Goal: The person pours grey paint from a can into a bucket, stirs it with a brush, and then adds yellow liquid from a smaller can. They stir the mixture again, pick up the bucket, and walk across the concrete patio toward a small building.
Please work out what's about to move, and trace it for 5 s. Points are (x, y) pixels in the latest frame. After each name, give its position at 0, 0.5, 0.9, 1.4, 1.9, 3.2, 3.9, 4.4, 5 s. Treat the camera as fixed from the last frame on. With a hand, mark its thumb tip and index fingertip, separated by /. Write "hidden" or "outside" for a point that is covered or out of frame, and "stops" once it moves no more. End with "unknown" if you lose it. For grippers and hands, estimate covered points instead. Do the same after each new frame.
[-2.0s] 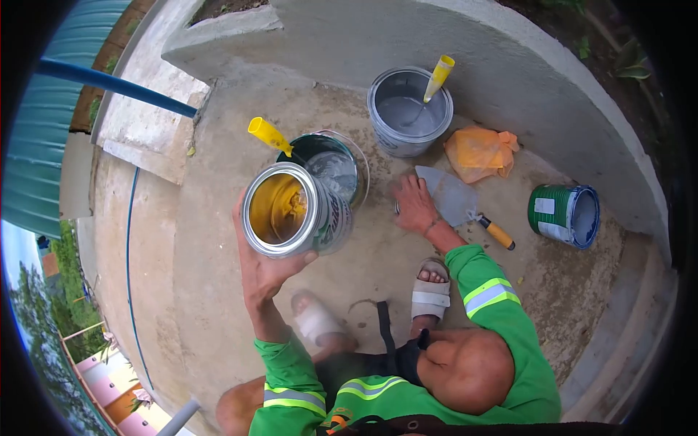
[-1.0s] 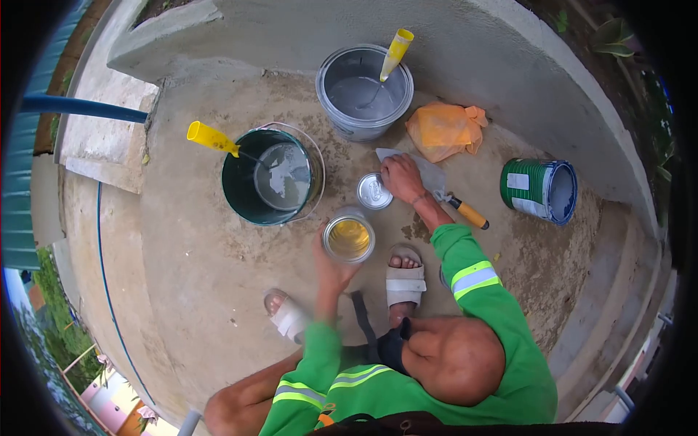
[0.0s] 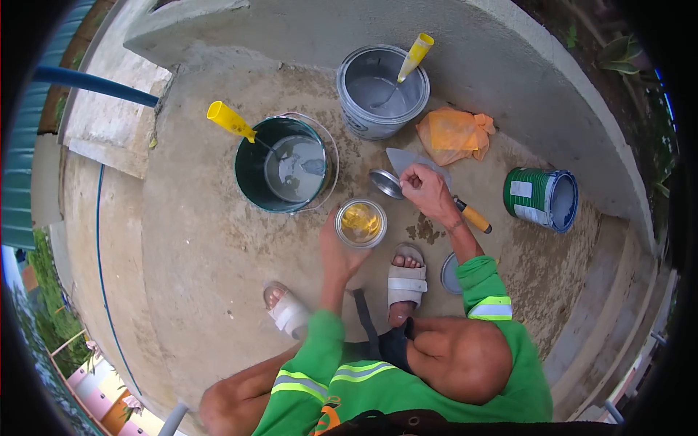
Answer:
small metal can: (361, 222) (382, 177) (380, 177) (386, 182) (435, 183) stops
small metal lid: (387, 183) (378, 175) (378, 175) (388, 178) (443, 180) stops
trowel with orange handle: (436, 180) (436, 180) (436, 180) (450, 197) (470, 197) (489, 208) stops
large metal lid: (452, 274) (452, 274) (452, 274) (452, 274) (452, 274) (452, 274) (450, 256) (460, 247) (381, 62)
left hand: (378, 240)/(351, 205) (391, 198)/(355, 164) (388, 204)/(352, 169) (390, 206)/(362, 166) (438, 204)/(420, 162) (410, 247)/(411, 235) (400, 235)/(405, 229) (390, 225)/(394, 216) (379, 222)/(381, 208)
right hand: (402, 186)/(402, 178) (393, 208)/(393, 199) (390, 183)/(393, 171) (465, 239)/(471, 234) (473, 254)/(483, 244) (496, 277)/(487, 277) (474, 262)/(470, 262) (483, 249)/(482, 247) (407, 103)/(405, 92)

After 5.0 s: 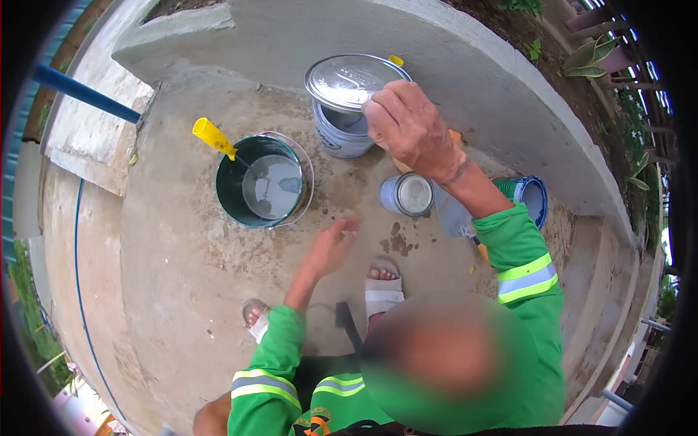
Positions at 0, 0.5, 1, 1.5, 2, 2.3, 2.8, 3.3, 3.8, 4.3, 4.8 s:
large metal lid: (354, 83) (345, 101) (347, 95) (351, 74) (350, 103) stops
yellow-handled roller with pale neck: (395, 61) (395, 61) (395, 61) (382, 79) (414, 68) (417, 57) (388, 53) stops
yellow-handled paint roller: (215, 138) (215, 138) (215, 138) (215, 138) (215, 138) (215, 138) (215, 138) (215, 138) (281, 170) (299, 171) (310, 196)
left hand: (353, 234)/(355, 221) (354, 237)/(356, 222) (345, 131)/(346, 123) (330, 82)/(328, 78) (344, 148)/(354, 134) (348, 150)/(358, 138) (359, 143)/(367, 118) (195, 207)/(197, 194) (227, 211)/(228, 208) (253, 224)/(242, 219) (251, 227)/(244, 224)
right hand: (377, 119)/(376, 110) (363, 146)/(362, 141) (371, 131)/(370, 124) (395, 64)/(394, 53) (438, 59)/(442, 47) (444, 49)/(449, 36) (457, 46)/(466, 30) (220, 139)/(214, 124) (290, 169)/(288, 157) (305, 184)/(298, 176) (314, 210)/(312, 190)

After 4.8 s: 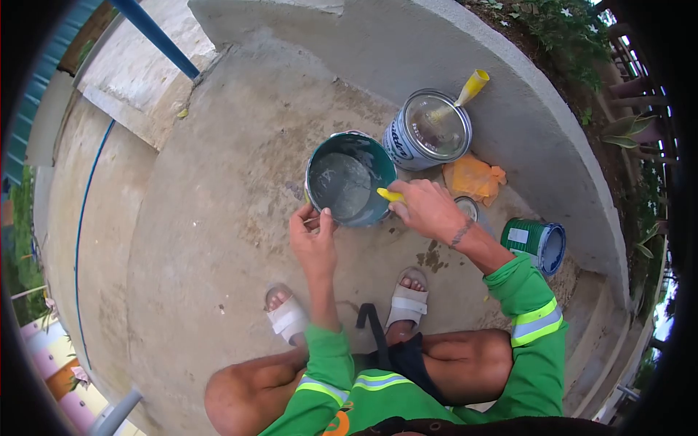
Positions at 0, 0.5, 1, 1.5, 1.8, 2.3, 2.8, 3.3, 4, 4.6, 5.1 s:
yellow-handled paint roller: (389, 195) (388, 179) (397, 190) (388, 201) (383, 186) (407, 195) (400, 196) (392, 189) (402, 201) (370, 181) (374, 196)
dark green bucket: (350, 180) (351, 182) (357, 182) (357, 186) (364, 188) (373, 190) (370, 184) (366, 191) (374, 188) (354, 195) (343, 200)
left hand: (325, 211)/(315, 206) (330, 214)/(318, 208) (330, 215)/(320, 210) (329, 219)/(317, 214) (332, 220)/(320, 214) (337, 221)/(324, 213) (333, 218)/(321, 213) (337, 227)/(324, 223) (347, 224)/(333, 218) (338, 234)/(323, 231) (320, 270)/(326, 264)
right hand: (397, 209)/(396, 190) (397, 195)/(392, 185) (403, 204)/(406, 190) (408, 213)/(399, 199) (396, 199)/(395, 188) (417, 202)/(416, 188) (411, 203)/(414, 201) (412, 200)/(407, 191) (414, 207)/(415, 202) (390, 193)/(388, 189) (392, 213)/(387, 209)

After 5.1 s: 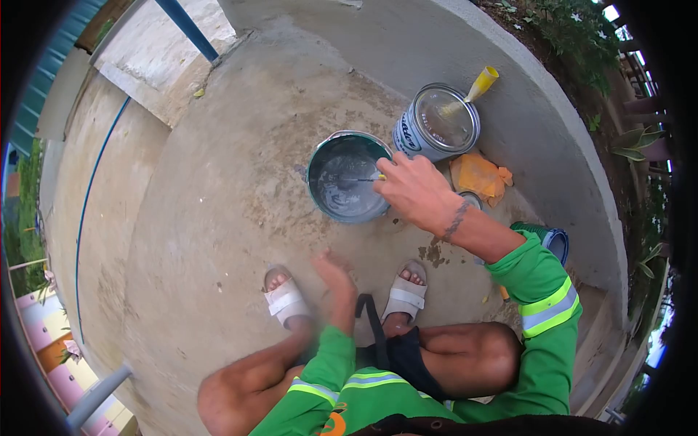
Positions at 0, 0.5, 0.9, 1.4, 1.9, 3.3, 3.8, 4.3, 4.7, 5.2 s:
yellow-handled paint roller: (380, 178) (375, 179) (382, 180) (371, 176) (371, 180) (370, 171) (397, 182) (372, 170) (385, 174) (381, 170)
dark green bucket: (349, 178) (350, 178) (352, 177) (351, 176) (354, 176) (355, 173) (365, 170) (363, 172) (361, 170) (357, 171)
left hand: (321, 252)/(327, 247) (329, 219)/(323, 214) (329, 217)/(323, 213) (330, 216)/(324, 214) (331, 215)/(324, 212) (338, 210)/(319, 198) (345, 208)/(325, 194) (346, 209)/(325, 193) (342, 209)/(323, 195) (337, 210)/(320, 197)
right hand: (396, 194)/(391, 190) (390, 183)/(388, 178) (393, 184)/(394, 179) (380, 184)/(382, 181) (384, 185)/(384, 186) (389, 180)/(387, 177) (406, 185)/(410, 180) (388, 181)/(382, 173) (403, 184)/(401, 181) (392, 177)/(393, 176)

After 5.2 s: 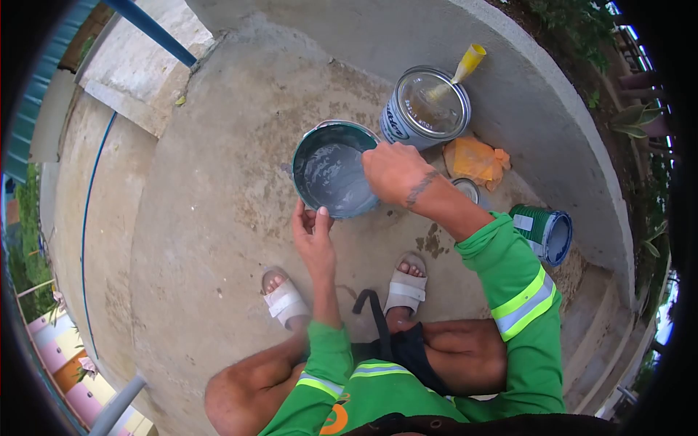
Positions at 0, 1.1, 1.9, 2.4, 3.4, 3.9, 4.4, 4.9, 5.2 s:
yellow-handled paint roller: (363, 166) (348, 162) (384, 180) (378, 167) (389, 174) (355, 177) (360, 183) (354, 182) (357, 162)
dark green bucket: (337, 170) (336, 171) (359, 172) (353, 167) (347, 171) (345, 179) stops
left hand: (322, 211)/(304, 198) (321, 211)/(303, 199) (342, 213)/(318, 195) (334, 207)/(312, 193) (332, 213)/(313, 203) (347, 231)/(341, 226) (309, 230)/(310, 222) (310, 220)/(310, 211) (300, 219)/(304, 209)
right hand: (375, 173)/(378, 172) (367, 171)/(363, 164) (396, 189)/(392, 178) (403, 188)/(399, 179) (400, 183)/(401, 172) (372, 185)/(372, 185) (377, 180)/(382, 182) (367, 183)/(367, 182) (377, 172)/(376, 169)

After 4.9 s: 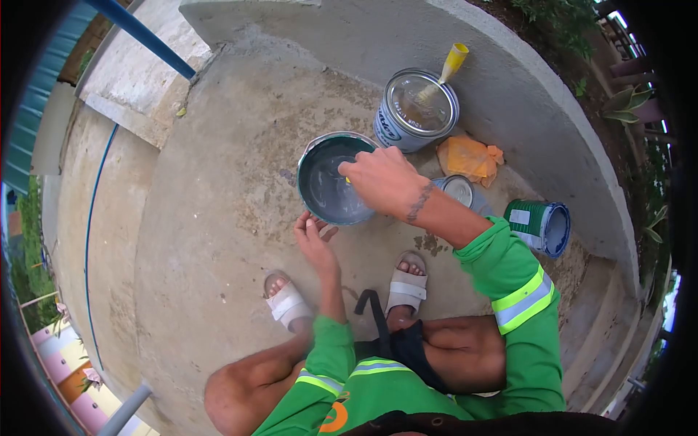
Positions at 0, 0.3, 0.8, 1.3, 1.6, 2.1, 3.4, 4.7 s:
yellow-handled paint roller: (348, 180) (350, 161) (349, 171) (356, 177) (361, 181) (378, 162) hidden hidden
left hand: (308, 220)/(309, 212) (299, 219)/(302, 210) (286, 223)/(284, 214) (282, 224)/(280, 215) (305, 211)/(309, 208) (333, 215)/(327, 205) unknown
right hand: (360, 180)/(360, 180) (370, 169)/(368, 168) (369, 176)/(367, 172) (373, 176)/(368, 172) (378, 192)/(372, 189) (392, 177)/(390, 168) unknown

